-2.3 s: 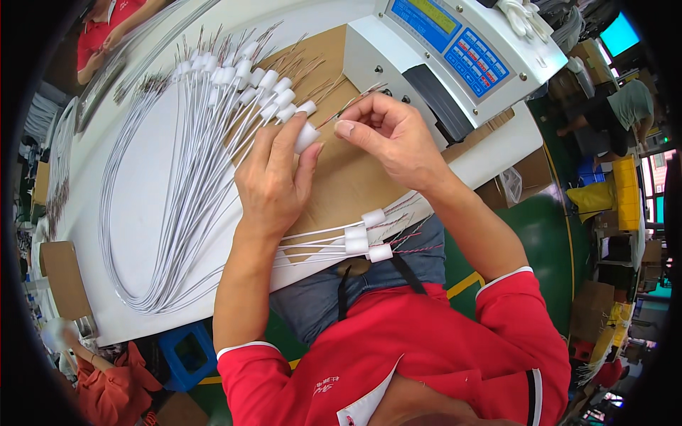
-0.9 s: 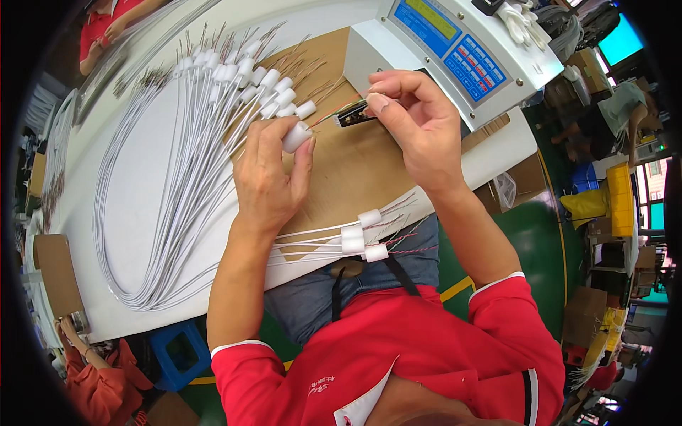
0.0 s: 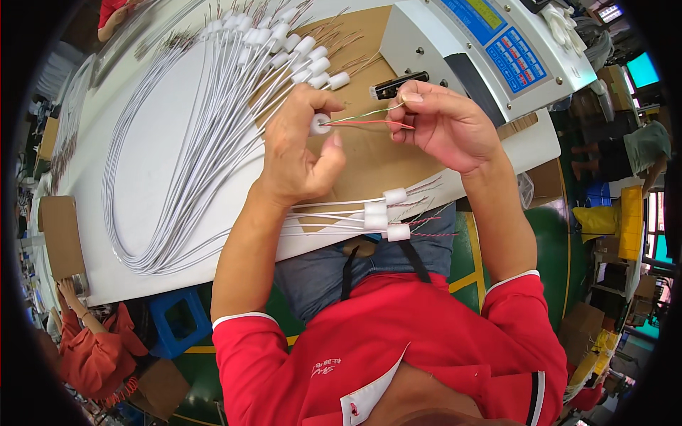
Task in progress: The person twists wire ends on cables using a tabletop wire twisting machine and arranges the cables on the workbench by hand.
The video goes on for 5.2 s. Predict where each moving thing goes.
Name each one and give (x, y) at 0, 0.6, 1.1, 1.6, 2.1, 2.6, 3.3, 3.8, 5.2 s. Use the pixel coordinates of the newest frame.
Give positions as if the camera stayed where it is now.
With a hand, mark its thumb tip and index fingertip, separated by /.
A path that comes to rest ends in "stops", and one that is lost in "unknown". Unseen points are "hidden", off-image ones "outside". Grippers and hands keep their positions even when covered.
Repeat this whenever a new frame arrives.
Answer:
left hand: (326, 135)/(336, 107) (337, 104)/(344, 98) (340, 108)/(337, 106) (339, 107)/(334, 106) (335, 105)/(332, 101) (341, 104)/(341, 97) (329, 82)/(332, 94) (321, 80)/(329, 88) (320, 77)/(331, 86)
right hand: (417, 95)/(401, 100) (395, 85)/(383, 88) (412, 83)/(408, 73) (410, 81)/(412, 84) (407, 89)/(406, 71) (409, 80)/(405, 55) (409, 84)/(404, 56) (360, 103)/(351, 95) (355, 110)/(353, 96)

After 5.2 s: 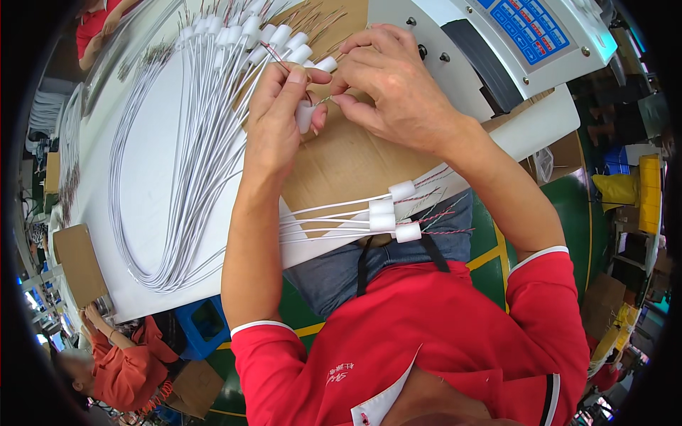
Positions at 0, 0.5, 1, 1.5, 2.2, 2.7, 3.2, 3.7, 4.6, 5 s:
left hand: (298, 69)/(313, 76) (296, 68)/(313, 76) (295, 65)/(314, 76) (295, 64)/(313, 74) (297, 68)/(311, 73) (295, 66)/(313, 76) (300, 66)/(313, 75) (323, 86)/(321, 83) (332, 99)/(335, 91) (334, 94)/(338, 85)
right hand: (344, 99)/(339, 84) (341, 99)/(329, 81) (344, 97)/(343, 90) (349, 97)/(339, 80) (358, 90)/(357, 83) (341, 103)/(341, 95) (368, 84)/(367, 79) (400, 59)/(405, 55) stops

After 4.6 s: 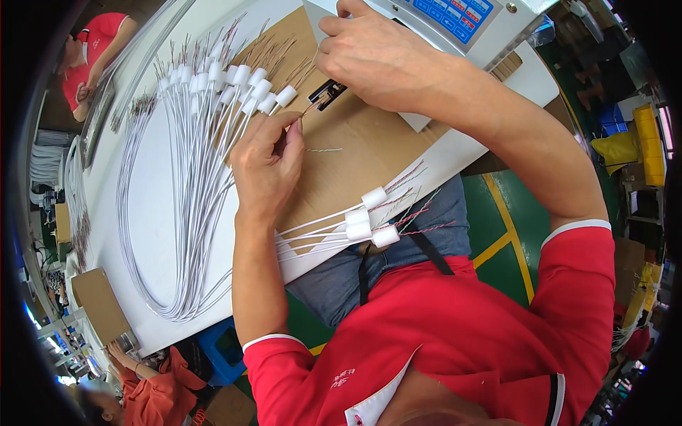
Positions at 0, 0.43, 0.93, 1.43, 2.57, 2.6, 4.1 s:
white cable with cylindrical sleeve: (277, 154) (279, 149) (278, 146) (282, 141) (282, 150) (281, 149) (267, 151)
left hand: (294, 125)/(296, 117) (296, 120)/(297, 111) (296, 122)/(296, 115) (305, 125)/(296, 111) (298, 148)/(293, 133) (298, 147)/(293, 131) (283, 156)/(281, 144)
right hand: (348, 72)/(351, 69) (348, 72)/(349, 69) (337, 73)/(330, 40) (341, 86)/(334, 50) (302, 125)/(304, 119) (302, 125)/(304, 118) (317, 108)/(311, 106)

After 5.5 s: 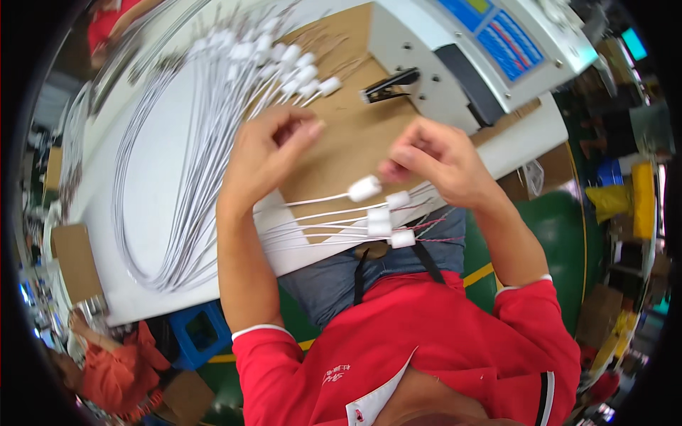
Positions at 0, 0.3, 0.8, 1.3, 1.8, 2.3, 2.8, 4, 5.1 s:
white cable with cylindrical sleeve: (329, 85) (329, 85) (329, 85) (337, 103) (336, 124) (335, 123) (336, 122) (307, 135) (308, 132)
left hand: (312, 131)/(306, 119) (273, 114)/(267, 113) (301, 117)/(296, 111) (328, 125)/(317, 90) (348, 127)/(346, 90) (345, 127)/(342, 89) (346, 127)/(343, 88) (335, 118)/(329, 111) (332, 115)/(326, 110)
right hand: (399, 148)/(394, 155) (423, 193)/(423, 173) (413, 187)/(409, 170) (383, 86)/(378, 82) (381, 109)/(377, 90) (385, 104)/(383, 71) (366, 108)/(369, 69) (374, 106)/(367, 94) (393, 73)/(398, 28)

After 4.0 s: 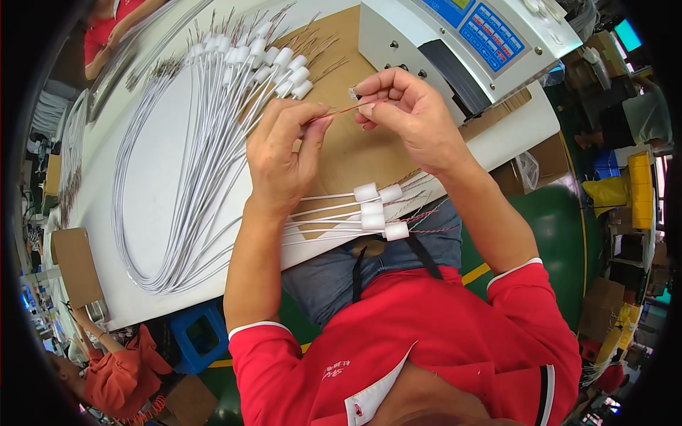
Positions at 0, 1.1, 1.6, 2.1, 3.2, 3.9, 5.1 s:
white cable with cylindrical sleeve: (302, 132) (302, 130) (294, 148) (302, 149) (298, 129) (304, 128) (308, 124)
left hand: (328, 114)/(322, 107) (325, 112)/(319, 107) (323, 120)/(322, 107) (325, 125)/(330, 113) (327, 109)/(323, 104) (331, 108)/(327, 104) (306, 88)/(315, 97)
right hand: (365, 102)/(358, 91) (382, 69)/(386, 26) (367, 108)/(368, 98) (381, 109)/(380, 103) (391, 77)/(394, 79) (384, 69)/(382, 44) (340, 108)/(331, 100)

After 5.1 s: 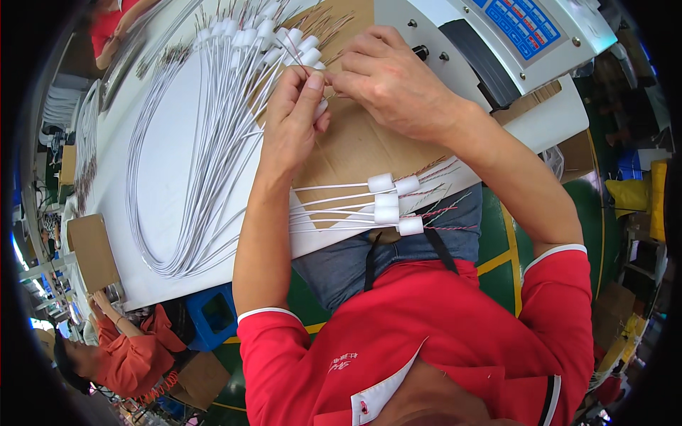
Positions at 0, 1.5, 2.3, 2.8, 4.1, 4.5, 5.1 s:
left hand: (315, 71)/(326, 80) (325, 73)/(330, 81) (325, 71)/(329, 82) (322, 68)/(329, 78) (326, 80)/(326, 74) (341, 86)/(339, 84) (343, 92)/(350, 81)
right hand: (353, 91)/(343, 83) (350, 90)/(344, 85) (349, 90)/(339, 87) (353, 88)/(343, 84) (422, 64)/(413, 45) (412, 52)/(412, 52) (410, 54)/(410, 55)

